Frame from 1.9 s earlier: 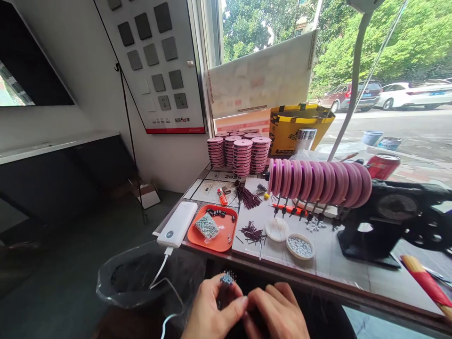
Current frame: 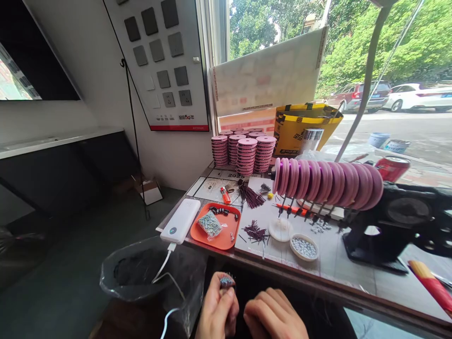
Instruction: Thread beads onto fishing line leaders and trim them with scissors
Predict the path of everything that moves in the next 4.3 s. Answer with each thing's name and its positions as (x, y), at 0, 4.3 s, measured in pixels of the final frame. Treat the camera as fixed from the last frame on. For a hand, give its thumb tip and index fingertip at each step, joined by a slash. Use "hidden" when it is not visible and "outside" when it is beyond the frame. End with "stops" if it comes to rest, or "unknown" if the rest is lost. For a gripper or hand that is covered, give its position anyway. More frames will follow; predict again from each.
bundle of blue-gray beaded leaders: (226, 285) (218, 280)
left hand: (235, 282)/(235, 292) (227, 274)/(230, 278)

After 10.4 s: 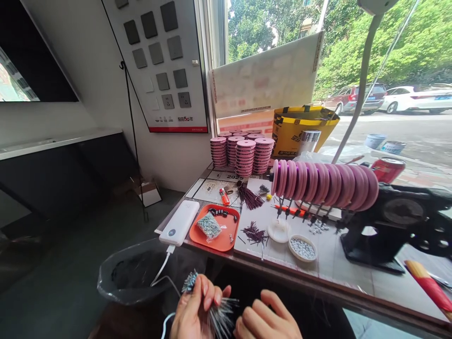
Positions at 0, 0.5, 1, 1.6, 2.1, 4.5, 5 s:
bundle of blue-gray beaded leaders: (202, 295) (160, 277) (213, 286) (218, 290) (218, 289) hidden (231, 216)
left hand: (203, 275)/(204, 301) (181, 262)/(180, 276) (225, 284)/(224, 296) (226, 289)/(228, 302) (227, 290)/(229, 299) (237, 219)/(234, 216) (236, 223)/(237, 223)

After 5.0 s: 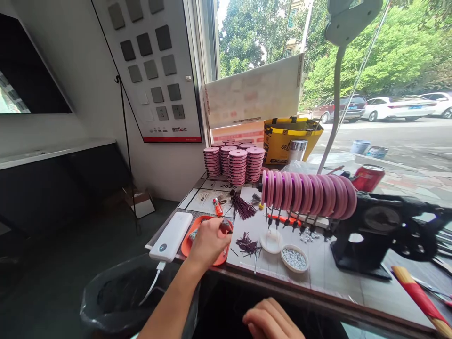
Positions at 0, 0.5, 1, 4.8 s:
bundle of blue-gray beaded leaders: (225, 228) (214, 282) (215, 293) (216, 308)
small black bead: (230, 227) (236, 292) (238, 301) (239, 305)
left hand: (229, 235)/(231, 235) (239, 295)/(233, 288) (243, 305)/(242, 301) (238, 309)/(237, 308)

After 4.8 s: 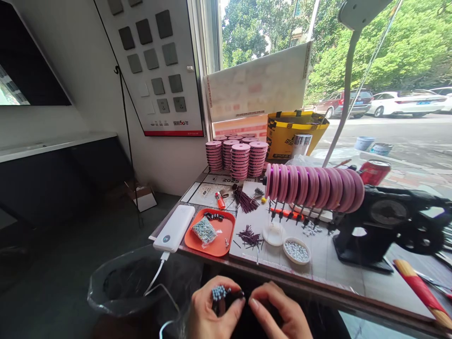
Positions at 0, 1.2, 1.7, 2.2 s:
right hand: (249, 301)/(250, 312) (234, 321)/(229, 282) (246, 307)/(246, 317) (236, 318)/(235, 327)

